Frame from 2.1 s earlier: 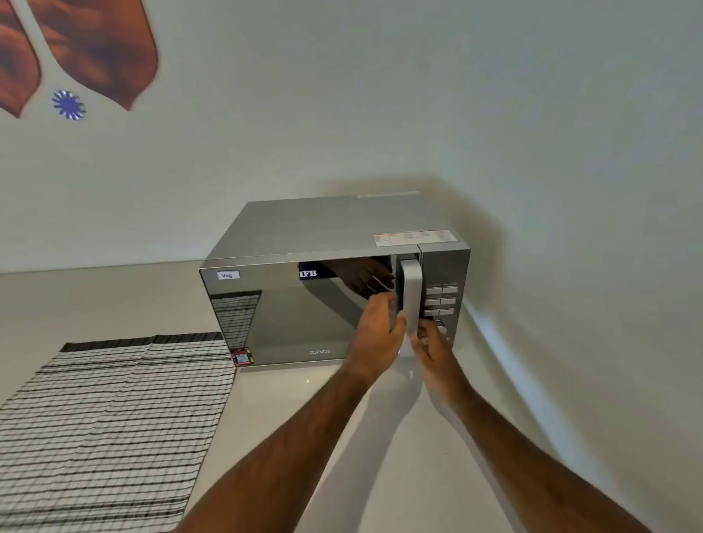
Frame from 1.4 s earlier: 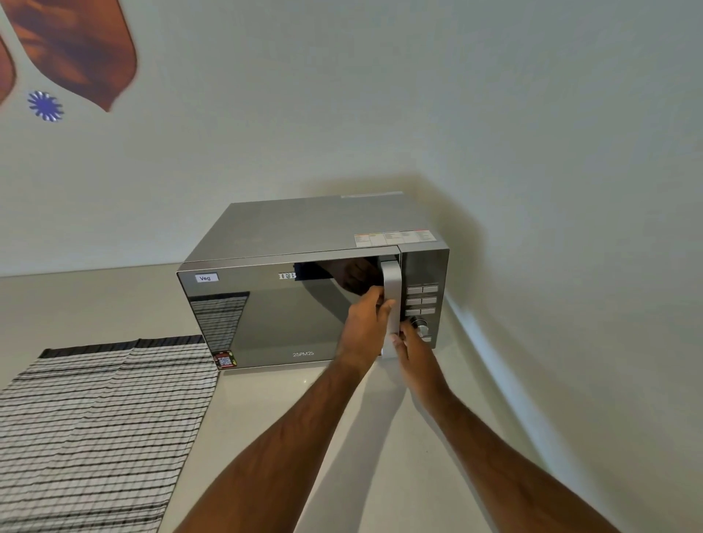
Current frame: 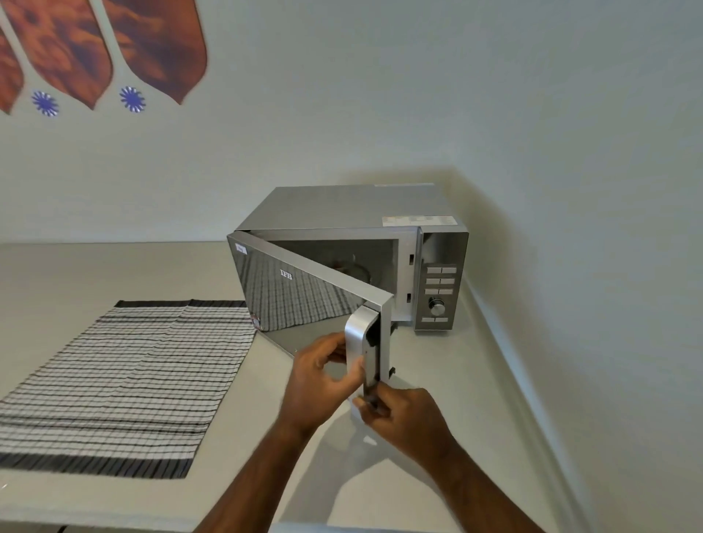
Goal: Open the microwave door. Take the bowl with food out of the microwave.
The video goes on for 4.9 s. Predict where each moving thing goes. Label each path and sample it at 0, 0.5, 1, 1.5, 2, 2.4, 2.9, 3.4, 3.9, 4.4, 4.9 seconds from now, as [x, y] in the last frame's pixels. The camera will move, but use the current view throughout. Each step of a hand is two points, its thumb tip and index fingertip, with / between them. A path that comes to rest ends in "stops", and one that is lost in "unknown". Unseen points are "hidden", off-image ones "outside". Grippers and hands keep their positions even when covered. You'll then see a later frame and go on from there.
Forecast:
mirrored microwave door: [302, 311] [271, 336] [198, 350] stops
glass bowl of orange food: hidden [334, 269] [334, 269] [334, 269] [334, 269] [334, 269] [334, 269] [335, 270] [333, 272] [335, 299] [330, 352]
left hand: [363, 359]/[362, 344] [251, 377]/[267, 384] [144, 321]/[173, 345] [364, 302]/[354, 299] [340, 311]/[334, 310] [329, 287]/[324, 285] [318, 269]/[313, 267] [320, 261]/[324, 269] [317, 273]/[323, 273] [316, 304]/[316, 297] [305, 352]/[305, 340]
right hand: [356, 403]/[366, 399] [305, 454]/[320, 457] [351, 394]/[370, 399] [373, 344]/[381, 359] [371, 326]/[370, 331] [356, 286]/[356, 287] [350, 256]/[350, 262] [345, 255]/[345, 269] [349, 274]/[346, 278] [354, 300]/[356, 300] [354, 342]/[361, 352]

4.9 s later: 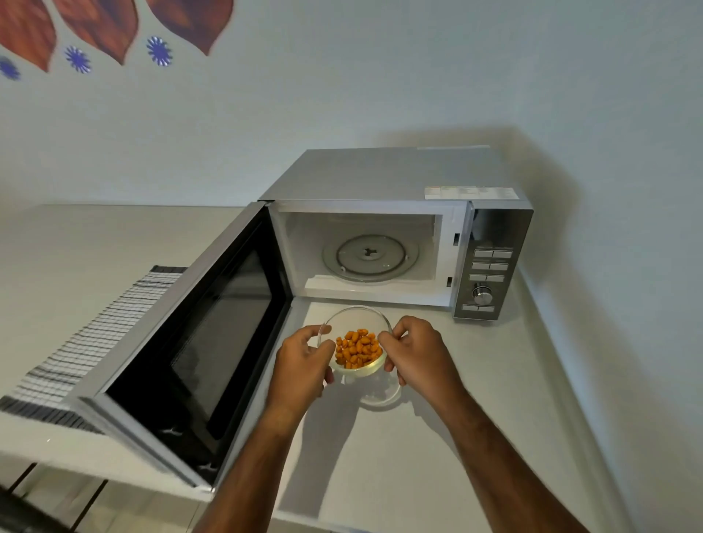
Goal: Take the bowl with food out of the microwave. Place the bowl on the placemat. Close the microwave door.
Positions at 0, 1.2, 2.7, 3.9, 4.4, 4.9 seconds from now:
mirrored microwave door: [209, 335] [209, 335] [209, 335] [209, 335] [298, 323] [337, 306]
glass bowl of orange food: [356, 343] [256, 500] [98, 400] [118, 388] stops
left hand: [327, 340]/[329, 326] [212, 481]/[236, 442] [60, 400]/[74, 380] [146, 405]/[160, 394] [256, 409]/[268, 403] [347, 377]/[353, 373]
right hand: [383, 333]/[390, 345] [286, 499]/outside [101, 412]/[108, 403] [174, 418]/[163, 419] unknown

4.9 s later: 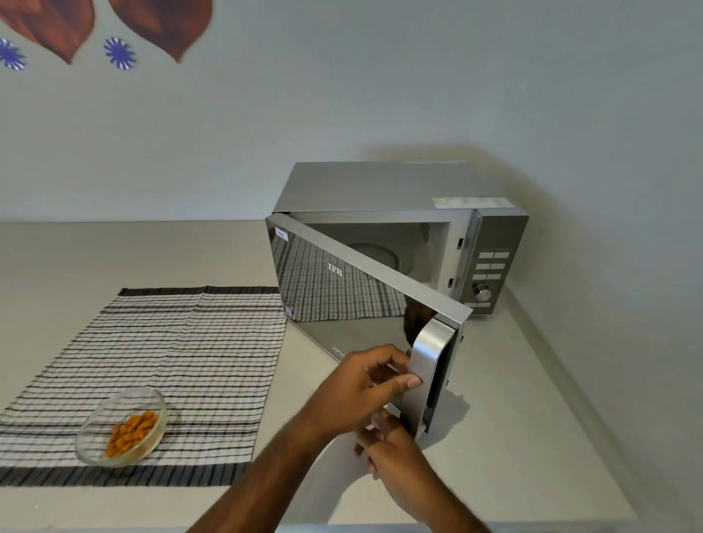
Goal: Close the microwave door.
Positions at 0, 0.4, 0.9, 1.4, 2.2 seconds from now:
mirrored microwave door: [357, 313] [366, 301] [370, 281] [371, 272] [369, 268]
left hand: [415, 373]/[416, 369] [447, 344]/[448, 336] [465, 304]/[461, 299] [466, 273]/[460, 274] [456, 276]/[457, 272]
right hand: [357, 425]/[355, 424] [416, 404]/[426, 430] [455, 344]/[452, 342] [460, 308]/[454, 312] [460, 301]/[452, 309]

